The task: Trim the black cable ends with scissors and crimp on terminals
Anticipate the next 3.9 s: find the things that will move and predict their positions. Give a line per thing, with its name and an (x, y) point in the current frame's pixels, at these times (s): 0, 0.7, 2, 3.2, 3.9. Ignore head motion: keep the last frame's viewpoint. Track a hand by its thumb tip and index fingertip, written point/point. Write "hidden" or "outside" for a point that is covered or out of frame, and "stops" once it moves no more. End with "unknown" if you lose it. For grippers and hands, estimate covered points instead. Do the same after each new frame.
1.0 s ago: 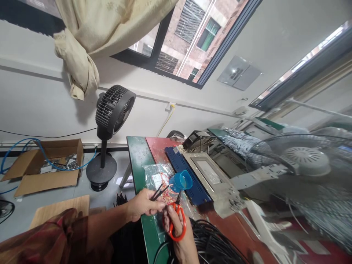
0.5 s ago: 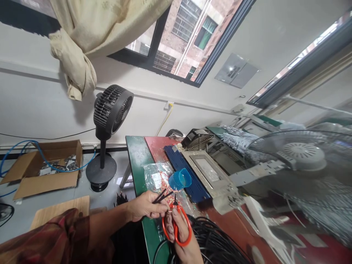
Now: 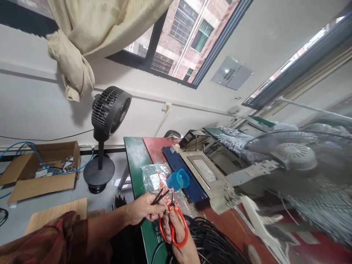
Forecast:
right hand: (169, 211)/(166, 222) (169, 205)/(164, 221) (166, 206)/(164, 217) stops

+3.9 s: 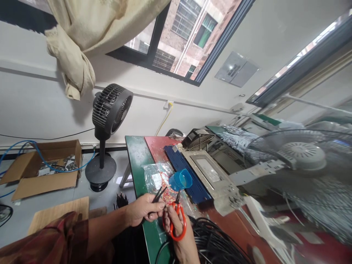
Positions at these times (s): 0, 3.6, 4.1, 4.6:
red-handled scissors: (177, 214) (240, 172) (227, 169) (226, 168)
single black cable: (161, 247) (220, 206) (222, 203) (223, 203)
left hand: (166, 204)/(160, 211) (162, 192)/(159, 198) stops
right hand: (169, 205)/(167, 218) (221, 165)/(224, 172) (214, 162)/(217, 170) (213, 161)/(217, 169)

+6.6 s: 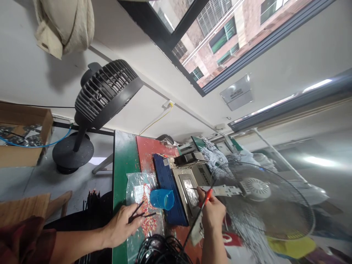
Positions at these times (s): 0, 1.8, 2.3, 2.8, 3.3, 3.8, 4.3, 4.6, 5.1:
red-handled scissors: (209, 194) outside (164, 263) (161, 257) (153, 255) (165, 261) (154, 263) (140, 256) (139, 253)
single black cable: (193, 225) outside outside outside outside outside outside outside outside
small bunch of black cables: (134, 215) (135, 202) (132, 215) (129, 231) (130, 231) (127, 230) (124, 209) (126, 209) (127, 207)
left hand: (144, 216)/(139, 222) (145, 210)/(138, 209) unknown
right hand: (199, 188)/(198, 192) outside (158, 263)/(152, 246) (151, 251)/(146, 244) (142, 255)/(138, 245) (160, 255)/(151, 257) (147, 252)/(141, 246) (131, 249)/(129, 251) (132, 246)/(130, 252)

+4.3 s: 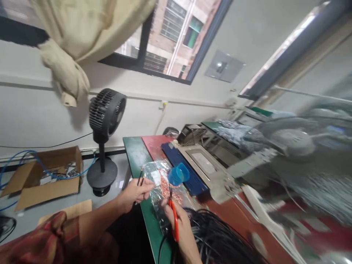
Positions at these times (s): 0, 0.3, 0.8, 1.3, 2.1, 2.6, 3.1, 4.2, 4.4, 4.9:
red-handled scissors: (174, 213) (164, 216) (164, 215) (163, 213) (176, 212) (176, 212) (176, 212) (172, 218) (172, 218) (172, 213)
small bunch of black cables: (140, 181) (142, 182) (144, 183) (146, 182) (151, 195) (152, 196) (151, 196) (150, 198) (150, 198) (150, 194)
left hand: (155, 185)/(153, 186) (156, 187)/(155, 189) (155, 191)/(155, 191) (156, 190)/(156, 189) (163, 205)/(161, 204) (165, 205)/(160, 208) (164, 203)/(162, 208) (162, 209)/(162, 213) (163, 209)/(161, 214) (162, 201)/(156, 208)
right hand: (164, 204)/(161, 206) (154, 210)/(156, 217) (154, 208)/(158, 219) (154, 207)/(157, 216) (167, 201)/(167, 214) (168, 201)/(167, 217) (170, 200)/(167, 217) (164, 207)/(166, 226) (164, 206)/(166, 226) (163, 202)/(162, 218)

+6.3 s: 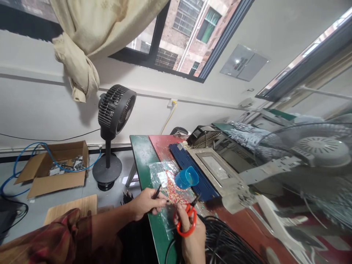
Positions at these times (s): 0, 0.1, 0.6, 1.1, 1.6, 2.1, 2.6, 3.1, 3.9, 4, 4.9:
red-handled scissors: (188, 216) (185, 217) (161, 218) (220, 213) (208, 190) (207, 188) (212, 187) (247, 167) (231, 163) stops
single black cable: (169, 248) (169, 248) (155, 217) (175, 239) (177, 216) (178, 214) (183, 214) (221, 198) (217, 192) stops
small bunch of black cables: (156, 194) (153, 191) (152, 194) (154, 184) (161, 186) stops
left hand: (169, 202)/(166, 204) (166, 199)/(164, 200) (164, 195)/(163, 201) (162, 184)/(162, 191) (163, 184)/(173, 196) (163, 185)/(171, 196) (163, 184)/(171, 195) (164, 184)/(169, 197) stops
right hand: (177, 204)/(176, 214) (172, 209)/(175, 208) (161, 221)/(155, 215) (205, 199)/(209, 199) (200, 182)/(201, 188) (202, 178)/(202, 189) (206, 178)/(208, 190) (235, 161)/(240, 172) (222, 159)/(230, 164) stops

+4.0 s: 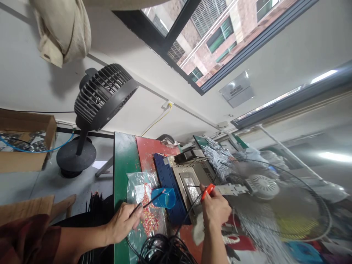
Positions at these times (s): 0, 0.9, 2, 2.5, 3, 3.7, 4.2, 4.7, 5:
red-handled scissors: (208, 191) (208, 189) (208, 189) (213, 200) (201, 221) (180, 218) (156, 247) (140, 254) (148, 247)
single black cable: (187, 215) (188, 214) (187, 213) (184, 218) (166, 227) (139, 225) (119, 246) (115, 262) (108, 258)
small bunch of black cables: (139, 208) (138, 208) (138, 208) (138, 209) (136, 208) (132, 201) (137, 206) (125, 204) (123, 203)
left hand: (142, 208)/(143, 222) (142, 208)/(143, 223) (141, 208)/(143, 222) (141, 207)/(143, 221) (141, 207)/(143, 220) (146, 207)/(140, 216) (152, 216)/(149, 224) (142, 224)/(138, 227) (141, 219)/(137, 223)
right hand: (202, 185)/(205, 190) (201, 184)/(204, 189) (201, 185)/(202, 187) (207, 190)/(205, 203) (194, 207)/(192, 219) (177, 210)/(174, 217) (154, 244)/(151, 240) (137, 245)/(135, 240) (139, 243)/(131, 239)

